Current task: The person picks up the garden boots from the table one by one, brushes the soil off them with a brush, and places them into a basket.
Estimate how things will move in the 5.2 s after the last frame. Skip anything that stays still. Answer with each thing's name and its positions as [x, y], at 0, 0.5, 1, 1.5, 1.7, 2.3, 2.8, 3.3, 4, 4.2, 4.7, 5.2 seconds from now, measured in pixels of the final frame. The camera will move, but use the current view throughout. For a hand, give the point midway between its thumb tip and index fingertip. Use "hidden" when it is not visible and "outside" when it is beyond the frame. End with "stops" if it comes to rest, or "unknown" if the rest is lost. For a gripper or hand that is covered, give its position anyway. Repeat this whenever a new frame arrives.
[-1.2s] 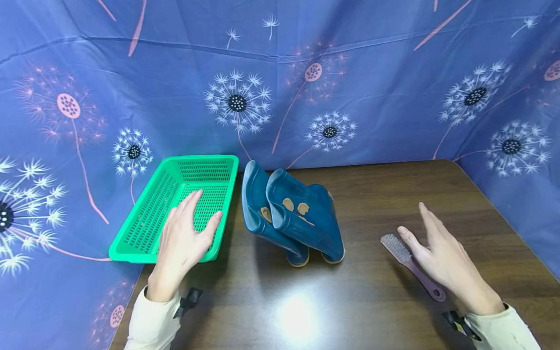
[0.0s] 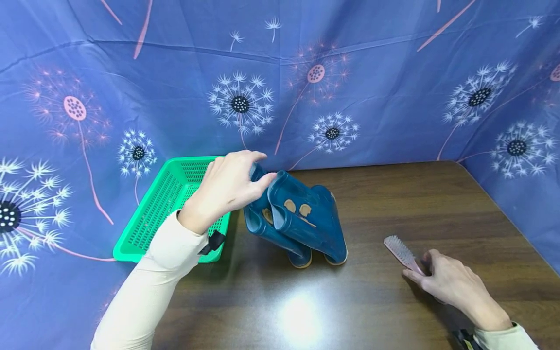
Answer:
teal rubber boot with yellow sole: [310, 221] [310, 221] [312, 221] [313, 221] [314, 221] [317, 219] [322, 218] [326, 218] [358, 216] [383, 214] [364, 225] [325, 232]
teal rubber boot with yellow sole: [271, 228] [271, 228] [271, 228] [271, 228] [271, 228] [271, 228] [271, 228] [271, 228] [271, 228] [271, 228] [263, 212] [220, 237]
pink scrubbing brush: [413, 265] [414, 266] [414, 266] [413, 266] [413, 268] [416, 268] [421, 262] [426, 264] [429, 258] [434, 257] [448, 254] [413, 235]
left hand: [275, 166] [284, 172] [286, 187] [283, 186] [286, 188] [298, 192] [321, 173] [333, 178] [381, 161] [409, 161] [352, 187] [286, 204]
right hand: [421, 269] [420, 274] [421, 277] [424, 275] [425, 278] [428, 280] [433, 274] [438, 276] [440, 269] [445, 269] [456, 266] [421, 243]

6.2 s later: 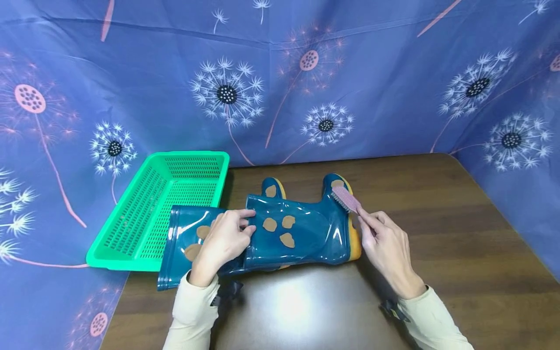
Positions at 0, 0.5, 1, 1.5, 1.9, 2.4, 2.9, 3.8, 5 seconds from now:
pink scrubbing brush: [357, 209] [362, 193] [371, 190] [360, 193] [368, 189] [368, 190] [356, 194] [372, 189] [371, 187]
right hand: [367, 215] [373, 198] [376, 198] [373, 199] [372, 198] [375, 197] [372, 198] [378, 201] [377, 197]

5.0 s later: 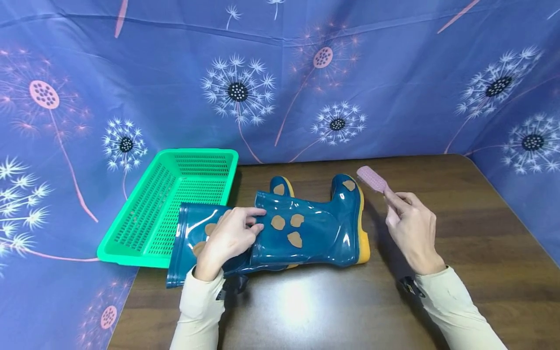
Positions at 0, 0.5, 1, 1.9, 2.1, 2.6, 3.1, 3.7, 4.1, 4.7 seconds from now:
pink scrubbing brush: [383, 189] [383, 192] [369, 198] [331, 224] [320, 233] [328, 225] [329, 226] [315, 233] [327, 225] [323, 230]
right hand: [389, 199] [390, 201] [388, 205] [343, 235] [336, 243] [338, 242] [337, 242] [333, 245] [336, 242] [340, 242]

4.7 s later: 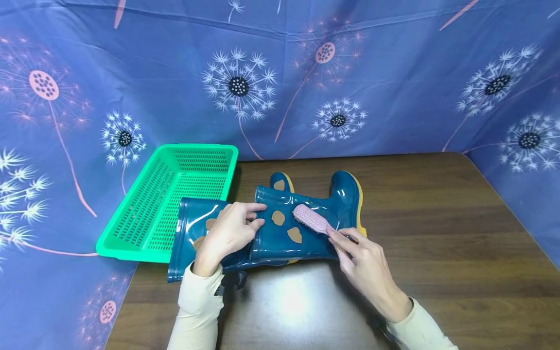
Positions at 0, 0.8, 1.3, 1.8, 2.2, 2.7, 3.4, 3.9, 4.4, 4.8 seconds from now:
pink scrubbing brush: [324, 226] [332, 222] [338, 220] [332, 222] [348, 211] [344, 216] [325, 240] [328, 239] [318, 246] [316, 246]
right hand: [340, 237] [340, 238] [347, 235] [347, 233] [357, 223] [350, 230] [342, 246] [340, 250] [332, 256] [332, 255]

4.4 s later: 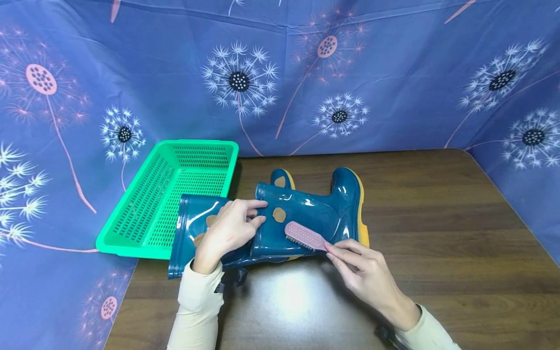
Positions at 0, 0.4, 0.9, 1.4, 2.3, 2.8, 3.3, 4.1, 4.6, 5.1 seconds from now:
pink scrubbing brush: [319, 243] [317, 243] [331, 231] [322, 242] [333, 236] [326, 244] [324, 245] [334, 235] [326, 241] [321, 245]

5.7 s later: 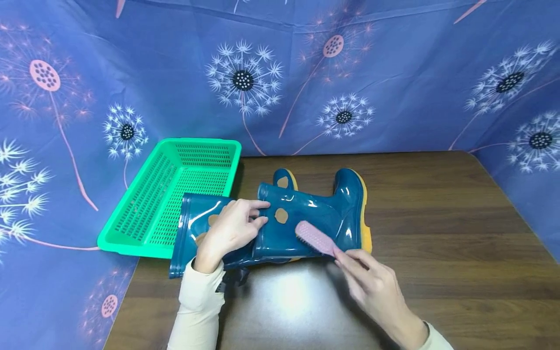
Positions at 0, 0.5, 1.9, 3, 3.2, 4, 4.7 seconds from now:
pink scrubbing brush: [328, 246] hidden [331, 230] [317, 223] [310, 227] [314, 217] [301, 227]

